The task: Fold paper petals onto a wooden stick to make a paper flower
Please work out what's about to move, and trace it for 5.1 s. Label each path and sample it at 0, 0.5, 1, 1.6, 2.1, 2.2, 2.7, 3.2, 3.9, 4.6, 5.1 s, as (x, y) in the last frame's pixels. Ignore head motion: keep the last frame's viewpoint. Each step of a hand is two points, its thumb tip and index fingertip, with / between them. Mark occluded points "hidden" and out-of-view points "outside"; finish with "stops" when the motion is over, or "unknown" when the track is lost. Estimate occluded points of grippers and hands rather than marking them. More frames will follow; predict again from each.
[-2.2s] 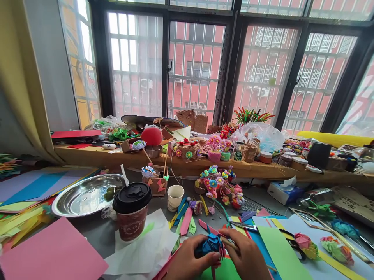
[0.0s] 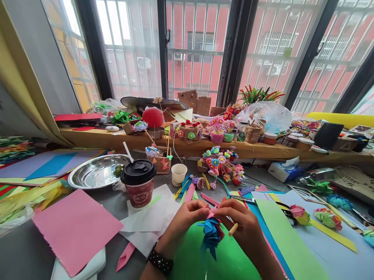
pink and blue paper flower: (212, 230) (208, 228) (207, 228) (206, 226) (208, 212) (209, 211) (213, 212) (215, 213) (215, 205) (209, 204) (210, 204)
wooden stick: (238, 222) (238, 224) (237, 222) (236, 224) (240, 218) (240, 217) (235, 211) (233, 216) (233, 213) (229, 216) (231, 216)
left hand: (211, 211)/(205, 215) (209, 207)/(204, 211) (210, 207)/(205, 210) (211, 206)/(206, 210) (206, 202)/(203, 202) (206, 202)/(203, 202) (212, 210)/(214, 211) (211, 213)/(216, 215) (209, 203)/(206, 197) (216, 217)/(205, 185) (217, 218)/(210, 195)
right hand: (219, 215)/(213, 215) (220, 215)/(213, 215) (219, 215)/(214, 215) (218, 216)/(214, 218) (223, 210)/(218, 208) (225, 207)/(220, 207) (220, 206)/(223, 213) (220, 205)/(224, 217) (222, 205)/(222, 213) (218, 210)/(217, 214) (219, 208)/(218, 216)

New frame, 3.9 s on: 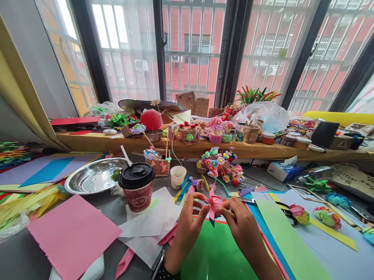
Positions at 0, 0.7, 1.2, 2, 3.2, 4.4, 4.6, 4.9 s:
pink and blue paper flower: (214, 207) (209, 207) (210, 207) (204, 202) (215, 217) (210, 206) (210, 207) (211, 209)
wooden stick: (233, 215) (229, 218) (231, 218) (232, 221) (246, 223) (239, 219) stops
left hand: (208, 206)/(206, 199) (216, 219)/(204, 187) (217, 221)/(210, 198) (212, 212)/(204, 194) (212, 214)/(214, 214) (212, 211)/(212, 211) (212, 213)/(213, 214) (210, 214)/(213, 218)
right hand: (221, 207)/(222, 215) (218, 212)/(217, 217) (219, 211)/(218, 218) (218, 213)/(210, 214) (218, 214)/(215, 218) (214, 209)/(214, 215) (214, 212)/(214, 219) (213, 215)/(213, 221)

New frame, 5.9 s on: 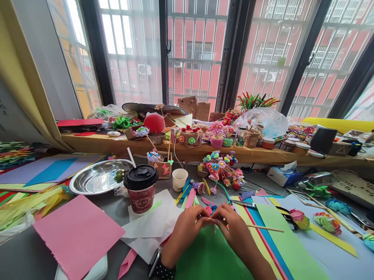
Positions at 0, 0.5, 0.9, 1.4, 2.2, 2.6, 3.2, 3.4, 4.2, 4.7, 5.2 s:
pink and blue paper flower: (212, 214) (215, 218) (214, 216) (215, 215) (212, 205) (204, 207) stops
wooden stick: (240, 225) (245, 236) (242, 233) (240, 227) (238, 217) (232, 216) (234, 216) stops
left hand: (208, 219)/(212, 222) (211, 223)/(214, 224) (210, 221)/(213, 223) (211, 222)/(213, 222) (208, 207)/(206, 202) (198, 196)/(205, 198) (202, 202)/(204, 198) (201, 201)/(205, 198) (202, 201)/(209, 199) (202, 200)/(209, 204) (203, 201)/(211, 205)

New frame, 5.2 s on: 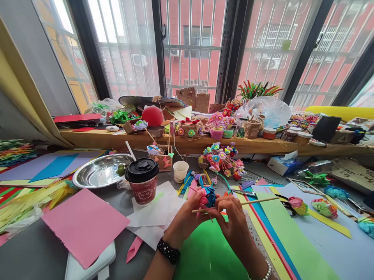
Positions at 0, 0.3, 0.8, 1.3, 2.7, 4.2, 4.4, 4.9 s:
pink and blue paper flower: (205, 198) (203, 196) (211, 199) (213, 199) (211, 191) (215, 203) (219, 195) (218, 193)
wooden stick: (236, 205) (241, 204) (235, 208) (235, 208) (241, 209) (246, 208) (251, 206) (248, 205)
left hand: (203, 191)/(211, 194) (198, 187)/(205, 186) (206, 193)/(207, 180) (217, 215)/(215, 187) (208, 196)/(206, 185) (203, 191)/(202, 183) (204, 192)/(205, 188) (209, 199)/(207, 184)
right hand: (213, 208)/(217, 214) (217, 208)/(226, 198) (213, 212)/(215, 188) (216, 210)/(217, 187) (228, 202)/(222, 190) (230, 198)/(228, 200) (235, 196)/(234, 196) (232, 195)/(232, 200)

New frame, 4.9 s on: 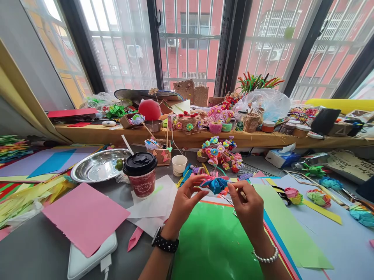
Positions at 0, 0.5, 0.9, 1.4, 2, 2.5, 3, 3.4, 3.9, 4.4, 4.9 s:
pink and blue paper flower: (215, 185) (213, 193) (213, 197) (213, 200) (214, 203) (210, 216) (216, 222) (218, 226) (217, 221) (216, 216) (215, 216)
wooden stick: (244, 196) (234, 199) (231, 199) (228, 201) (231, 202) (228, 207) (232, 209) (233, 210) (231, 207) (229, 205) (228, 206)
left hand: (207, 191)/(205, 177) (208, 192)/(212, 187) (210, 194)/(212, 190) (209, 197)/(215, 196) (211, 197)/(212, 197) (215, 207)/(211, 204) (217, 211)/(212, 205) (217, 212)/(213, 206) (215, 207)/(212, 204) (214, 204)/(209, 203) (215, 203)/(208, 202)
right hand: (229, 187)/(229, 192) (217, 196)/(217, 184) (219, 195)/(213, 192) (216, 198)/(214, 199) (219, 199)/(216, 202) (215, 204)/(216, 206) (216, 207)/(219, 207) (216, 208)/(219, 207) (219, 208)/(219, 205) (217, 202)/(217, 203) (217, 202)/(216, 203)

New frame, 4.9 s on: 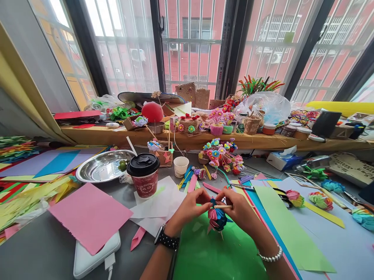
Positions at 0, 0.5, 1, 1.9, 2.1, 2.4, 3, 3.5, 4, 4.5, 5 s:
pink and blue paper flower: (217, 217) (217, 217) (217, 218) (216, 213) (215, 200) (216, 199) (214, 200) (216, 194) (217, 194) (214, 190) (213, 188)
wooden stick: (229, 207) (228, 208) (228, 209) (228, 207) (235, 203) (238, 202) (236, 202) (239, 199) (238, 201) stops
left hand: (216, 204)/(210, 204) (213, 205)/(209, 203) (213, 208)/(211, 203) (213, 202)/(213, 201) (211, 193)/(206, 178) (218, 202)/(218, 191) (219, 202)/(219, 193) (219, 206)/(216, 183) (221, 205)/(217, 182) (216, 197)/(212, 177) (215, 196)/(212, 180)
right hand: (219, 203)/(218, 204) (218, 203)/(217, 205) (218, 203)/(216, 204) (219, 204)/(216, 203) (223, 195)/(220, 195) (225, 193)/(222, 189) (224, 197)/(216, 193) (227, 192)/(222, 187) (229, 194)/(220, 189) (232, 193)/(223, 181) (230, 199)/(218, 185)

